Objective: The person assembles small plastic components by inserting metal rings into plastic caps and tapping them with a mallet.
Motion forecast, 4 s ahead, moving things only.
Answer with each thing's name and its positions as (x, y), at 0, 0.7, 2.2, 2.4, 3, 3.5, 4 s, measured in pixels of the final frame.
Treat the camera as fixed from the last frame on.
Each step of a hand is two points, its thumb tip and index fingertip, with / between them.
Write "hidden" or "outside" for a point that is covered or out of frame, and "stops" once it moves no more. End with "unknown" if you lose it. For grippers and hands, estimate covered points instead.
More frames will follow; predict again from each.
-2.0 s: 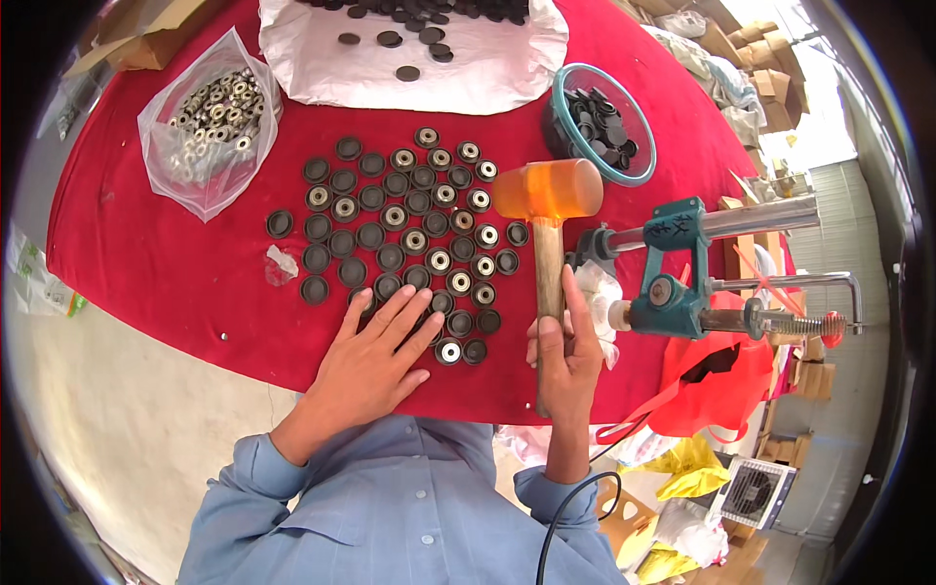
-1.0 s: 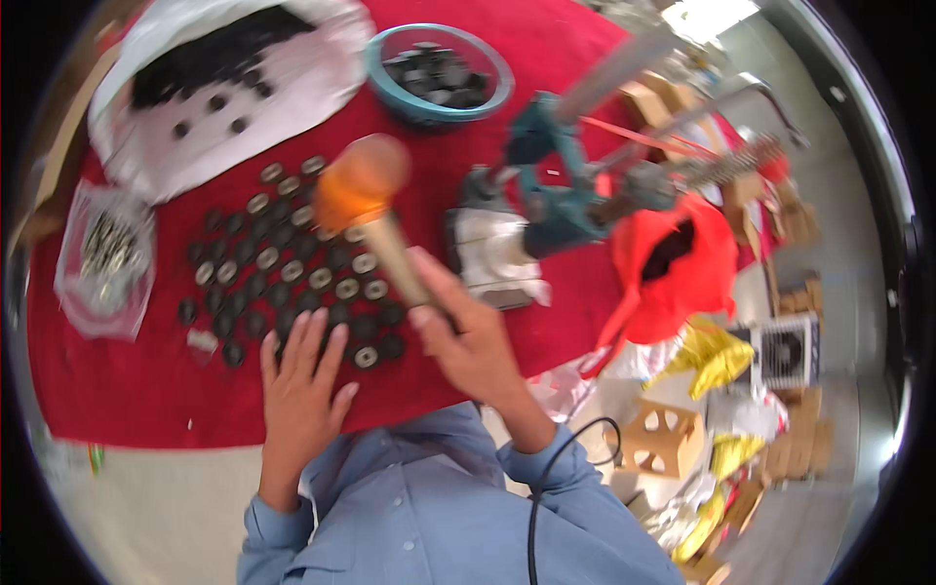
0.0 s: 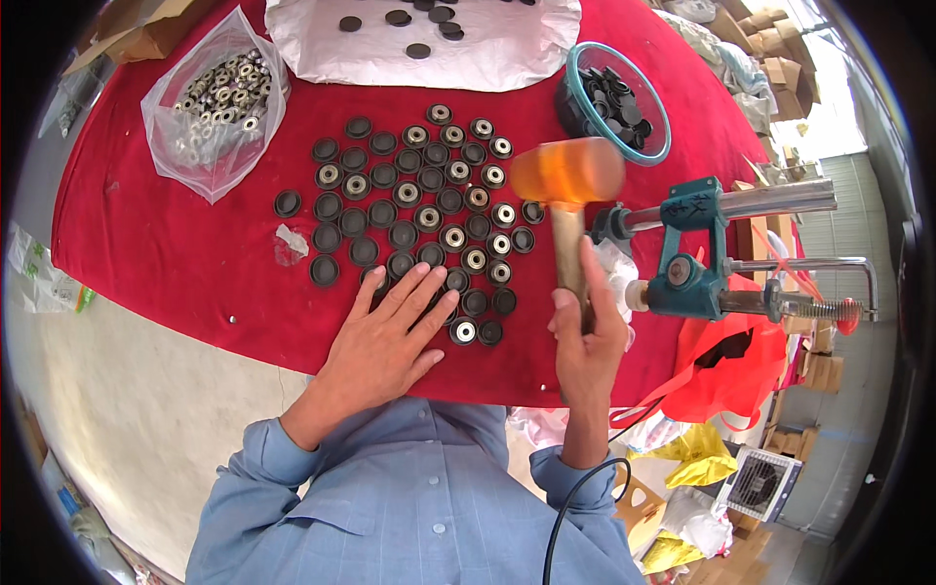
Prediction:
orange mallet with wooden handle: (567, 227) (542, 280) (505, 234) (592, 285) (564, 315) (520, 377) (489, 336)
right hand: (557, 298)/(575, 246) (541, 342)/(555, 293) (512, 296)/(524, 240) (573, 348)/(598, 300) (557, 371)/(575, 325) (523, 425)/(526, 384) (491, 383)/(492, 331)

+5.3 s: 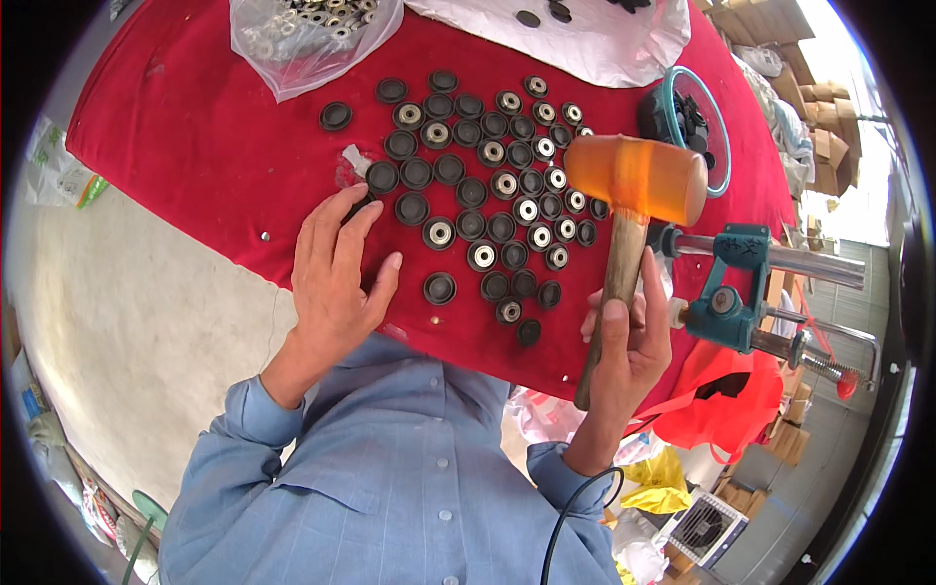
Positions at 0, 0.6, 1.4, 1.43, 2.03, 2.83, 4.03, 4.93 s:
orange mallet with wooden handle: (626, 246) (482, 272) (194, 185) (185, 176) (193, 90) stops
left hand: (387, 257)/(376, 201) (385, 257)/(383, 210) (211, 178)/(223, 183) (195, 160)/(205, 169) (191, 43)/(175, 42) outside outside (455, 7)/outside
right hand: (611, 299)/(640, 251) (496, 334)/(508, 276) (374, 323)/(371, 266) (378, 314)/(375, 260) (465, 273)/(457, 234) (559, 246)/(572, 215) (560, 250)/(571, 221) (556, 245)/(566, 220)

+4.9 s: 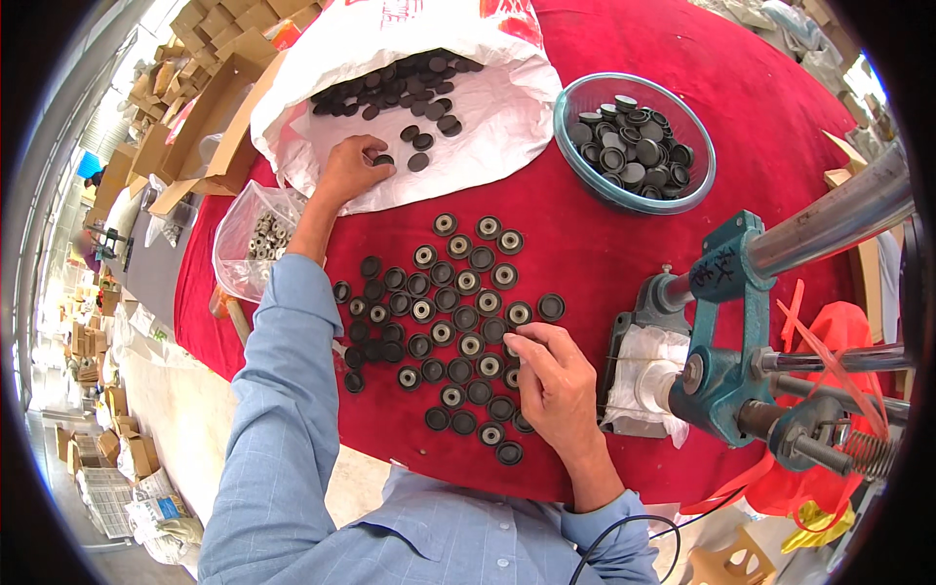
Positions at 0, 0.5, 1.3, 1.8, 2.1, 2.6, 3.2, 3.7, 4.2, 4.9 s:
black plastic cap: (509, 452) (509, 452) (509, 452) (509, 452) (509, 452) (509, 452) (531, 442) (535, 460) (498, 430) (497, 433)
black plastic cap: (462, 423) (462, 423) (462, 423) (462, 423) (462, 423) (465, 418) (458, 433) (447, 439) (439, 433) (454, 399)
left hand: (389, 171)/(383, 151) (397, 170)/(392, 145) (425, 148)/(432, 122) (459, 235)/(487, 205) (413, 243)/(429, 213) (473, 443)/(468, 417) (469, 447)/(465, 428) (457, 442)/(450, 430) (441, 435)/(439, 416) (452, 412)/(455, 396)
right hand: (523, 360)/(512, 338) (521, 360)/(510, 338) (522, 358)/(511, 336) (578, 328)/(584, 283) (564, 318)/(564, 280) (517, 451)/(528, 400) (528, 452)/(529, 438) (532, 457)/(543, 439) (499, 439)/(497, 419) (505, 471)/(501, 439)

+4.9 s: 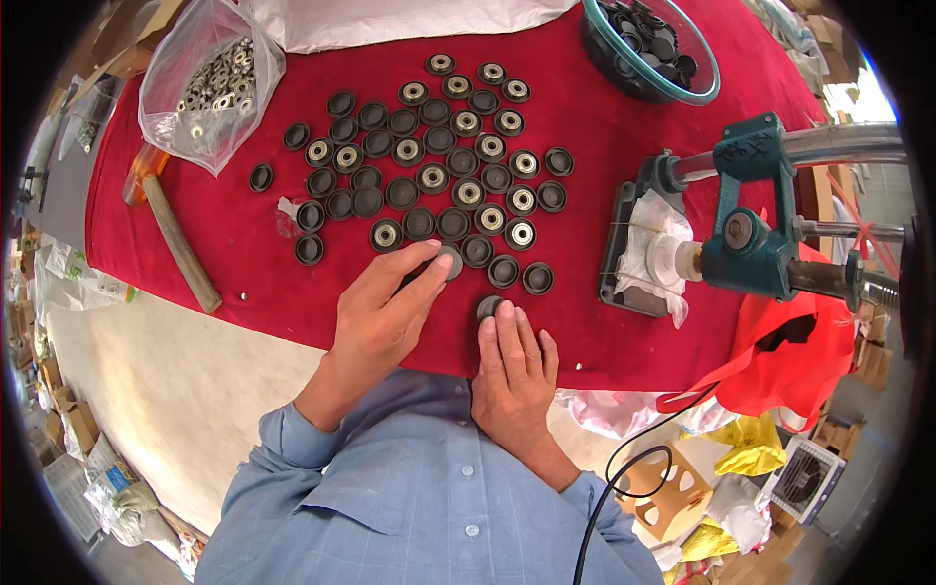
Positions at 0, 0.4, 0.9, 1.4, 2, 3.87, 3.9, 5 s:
black plastic cap: hidden hidden hidden hidden (412, 303) (391, 246) (392, 245) (385, 252)
black plastic cap: (537, 278) (537, 278) (537, 278) (540, 279) (524, 230) hidden hidden (523, 246)
black plastic cap: (503, 271) (503, 271) (503, 271) (503, 271) (503, 271) (492, 218) (496, 212) (491, 222)
black plastic cap: (367, 202) (367, 202) (367, 202) (367, 202) (367, 202) (367, 202) (367, 202) (393, 202)
left hand: (435, 284)/(447, 259) (436, 278)/(448, 247) (434, 287)/(445, 257) (443, 302)/(458, 265) (415, 321)/(406, 284) (396, 281)/(395, 250) (398, 281)/(395, 250) (403, 212)/(391, 182)
right hand: (489, 359)/(486, 318) (487, 362)/(485, 316) (498, 347)/(497, 302) (539, 281)/(547, 250) (530, 238)/(530, 222) (509, 227)/(511, 208) (507, 223)/(508, 205) (551, 204)/(562, 181)

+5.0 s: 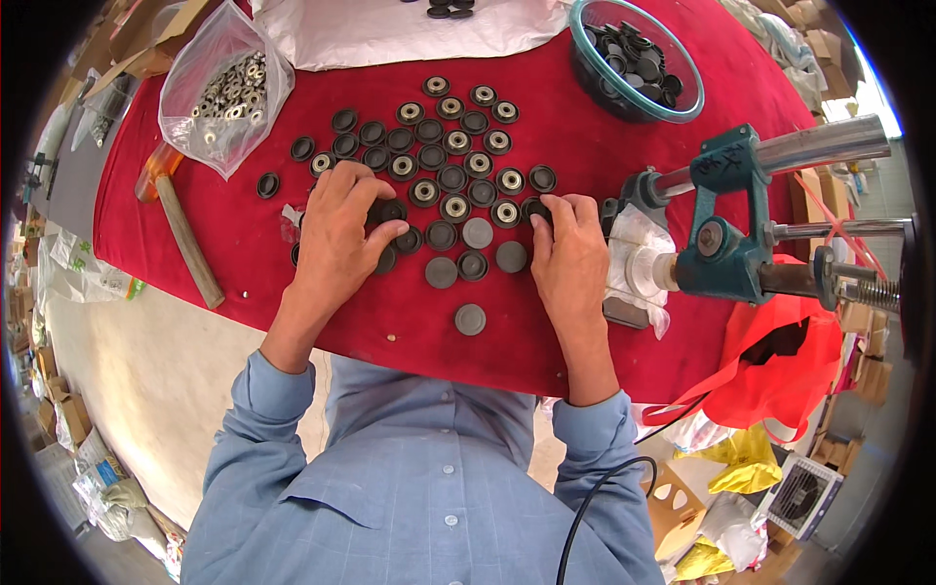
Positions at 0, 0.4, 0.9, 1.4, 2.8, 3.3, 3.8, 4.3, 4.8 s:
black plastic cap: (537, 212) (519, 209) (501, 212) (502, 218) hidden hidden hidden (505, 216) (505, 216)
black plastic cap: (388, 214) (384, 205) (408, 190) (418, 185) (432, 224) stops
black plastic cap: (303, 254) (303, 254) (303, 254) (303, 254) (303, 254) (303, 254) (301, 259) (300, 264) (339, 206)
black plastic cap: (541, 178) (541, 178) (541, 178) (541, 178) (541, 178) (541, 178) (541, 178) (534, 176) (512, 178)
left hand: (398, 223)/(387, 195) (391, 212)/(387, 191) (411, 200)/(416, 180) (416, 200)/(424, 179) (423, 266)/(437, 231) (424, 275)/(435, 234) (336, 253)/(329, 219) (312, 267)/(301, 247) (346, 219)/(347, 196)
right hand: (536, 219)/(547, 198) (517, 215)/(522, 197) (513, 226)/(507, 205) (512, 253)/(504, 219) (467, 215)/(467, 204) (467, 230)/(459, 211) (487, 231)/(477, 197) (534, 182)/(539, 161) (519, 184)/(519, 170)

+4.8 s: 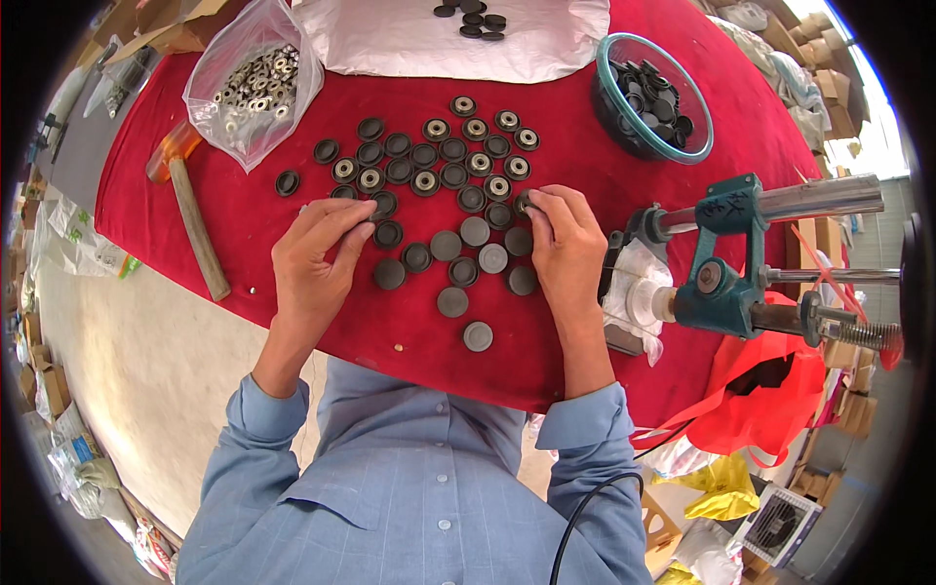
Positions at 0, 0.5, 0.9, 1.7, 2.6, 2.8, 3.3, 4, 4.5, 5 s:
black plastic cap: (361, 214) (392, 188) (419, 169) (422, 196) stops
black plastic cap: (528, 203) (524, 204) (525, 203) (526, 203) (528, 179) (506, 187) (506, 187) (504, 187) hidden hidden
black plastic cap: (327, 227) (327, 227) (327, 227) (327, 227) (330, 228) (327, 236) (322, 198) (341, 172) (347, 182) (345, 183)
black plastic cap: (336, 216) (336, 216) (336, 216) (336, 216) (336, 216) (336, 216) (336, 216) hidden hidden (308, 225)
black plastic cap: (499, 215) (499, 215) (499, 215) (499, 215) (499, 215) (499, 215) (499, 215) (499, 215) (499, 215) (467, 204)
left hand: (364, 226)/(368, 204) (383, 201)/(389, 177) (414, 186)/(426, 167) (406, 221)/(426, 199) (343, 238)/(342, 203) (341, 246)/(331, 215) (334, 211)/(326, 180) (342, 183)/(350, 166) (342, 223)/(350, 189) (342, 223)/(325, 199)
right hand: (533, 209)/(534, 196) (538, 241)/(528, 202) (538, 248)/(527, 205) (522, 226)/(520, 199) (518, 184)/(525, 170) (512, 192)/(513, 180) (518, 224)/(510, 189) (512, 227)/(505, 188) (492, 210)/(489, 186) (469, 205)/(479, 183)

